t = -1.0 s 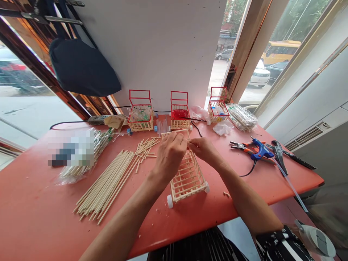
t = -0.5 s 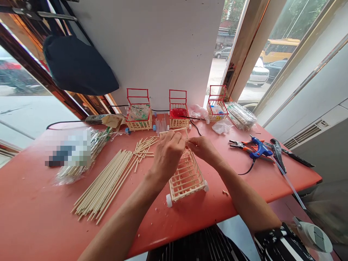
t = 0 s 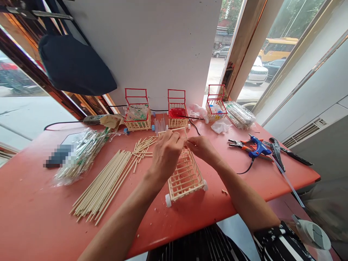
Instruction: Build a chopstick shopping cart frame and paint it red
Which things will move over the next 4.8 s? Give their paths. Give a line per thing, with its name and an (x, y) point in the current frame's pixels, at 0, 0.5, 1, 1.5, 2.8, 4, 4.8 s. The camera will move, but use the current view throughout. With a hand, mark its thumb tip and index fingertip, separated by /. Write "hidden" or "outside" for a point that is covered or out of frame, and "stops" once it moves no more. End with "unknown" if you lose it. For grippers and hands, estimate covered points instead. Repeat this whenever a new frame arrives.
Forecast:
unpainted chopstick shopping cart with white wheels: (183, 169) (183, 169) (181, 168) (183, 165) (183, 164) (181, 162) (179, 159)
left hand: (179, 140)/(181, 143) (180, 140)/(182, 144) (156, 126)/(162, 123) (165, 135)/(164, 137) (169, 135)/(166, 140) (173, 142)/(172, 144) (168, 141)/(167, 140)
right hand: (186, 142)/(191, 151) (186, 143)/(192, 150) (185, 142)/(186, 149) (187, 140)/(186, 147) (189, 140)/(188, 145) (194, 141)/(191, 143) (202, 125)/(201, 129)

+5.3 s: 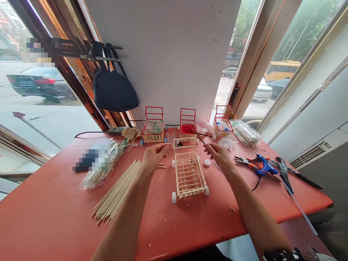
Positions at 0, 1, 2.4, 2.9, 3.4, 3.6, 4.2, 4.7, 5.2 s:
left hand: (170, 145)/(171, 145) (191, 147)/(193, 147) (191, 149)/(191, 152) (191, 150)/(192, 150) (188, 149)/(190, 150) (187, 149)/(190, 150) (188, 149)/(189, 151) (178, 139)/(181, 139) (166, 155)/(169, 150)
right hand: (205, 145)/(202, 147) (196, 150)/(192, 149) (194, 151)/(190, 150) (196, 152)/(192, 153) (201, 150)/(197, 150) (199, 151)/(195, 151) (197, 155)/(191, 154) (197, 153)/(193, 154) (193, 154)/(192, 155)

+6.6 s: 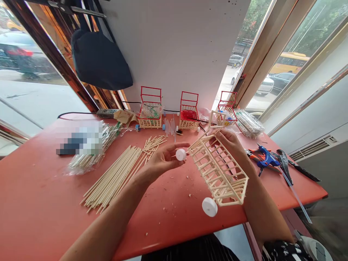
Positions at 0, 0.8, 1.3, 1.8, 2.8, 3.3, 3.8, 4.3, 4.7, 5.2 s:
unpainted chopstick shopping cart with white wheels: (216, 166) (217, 166) (208, 169) (204, 171) (197, 172) (193, 170) (192, 171) stops
left hand: (187, 162)/(189, 146) (194, 162)/(188, 163) (179, 162)/(181, 167) unknown
right hand: (215, 133)/(210, 139) (212, 132)/(207, 139) (206, 137)/(205, 144) (205, 137)/(205, 145) (200, 139)/(201, 146) (196, 141)/(196, 147) (196, 142)/(197, 148) (197, 143)/(196, 146) (197, 147)/(196, 150) (205, 149)/(200, 149)

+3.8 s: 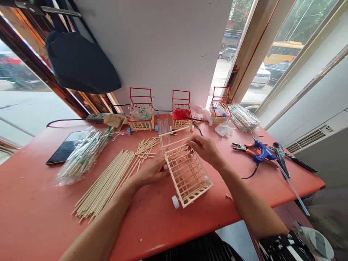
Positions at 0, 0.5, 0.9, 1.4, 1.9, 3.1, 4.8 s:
unpainted chopstick shopping cart with white wheels: (186, 171) (186, 171) (186, 172) (186, 172) (186, 172) (187, 172) (174, 154)
right hand: (188, 142)/(190, 148) (188, 142)/(189, 146) (190, 147)/(189, 149) (197, 148)/(193, 148) (201, 146)/(194, 146) (199, 145)/(193, 145) (184, 148)/(185, 151)

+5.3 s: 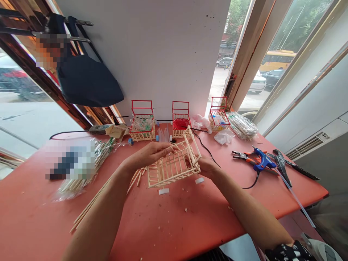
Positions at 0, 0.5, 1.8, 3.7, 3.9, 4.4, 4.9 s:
unpainted chopstick shopping cart with white wheels: (173, 164) (173, 164) (165, 162) (166, 164) (165, 164) (170, 164) (170, 164)
left hand: (174, 150)/(179, 151) (174, 150)/(179, 152) (167, 148)/(169, 153) (167, 151)/(171, 153) (166, 150)/(169, 153) (169, 150)/(170, 155) (169, 148)/(171, 152)
right hand: (183, 161)/(187, 162) (182, 161)/(187, 162) (181, 168)/(183, 168) (178, 159)/(181, 166) (183, 158)/(186, 165) (189, 160)/(189, 165) (192, 159)/(188, 162)

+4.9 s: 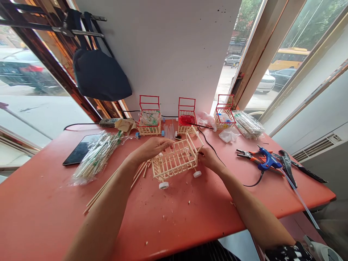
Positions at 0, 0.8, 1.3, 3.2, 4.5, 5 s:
left hand: (175, 143)/(176, 147) (170, 139)/(172, 143) (169, 146)/(170, 144) unknown
right hand: (196, 155)/(192, 158) (197, 153)/(194, 153) (199, 151)/(196, 153) (203, 145)/(207, 156) (205, 142)/(210, 155) (206, 142)/(211, 154)

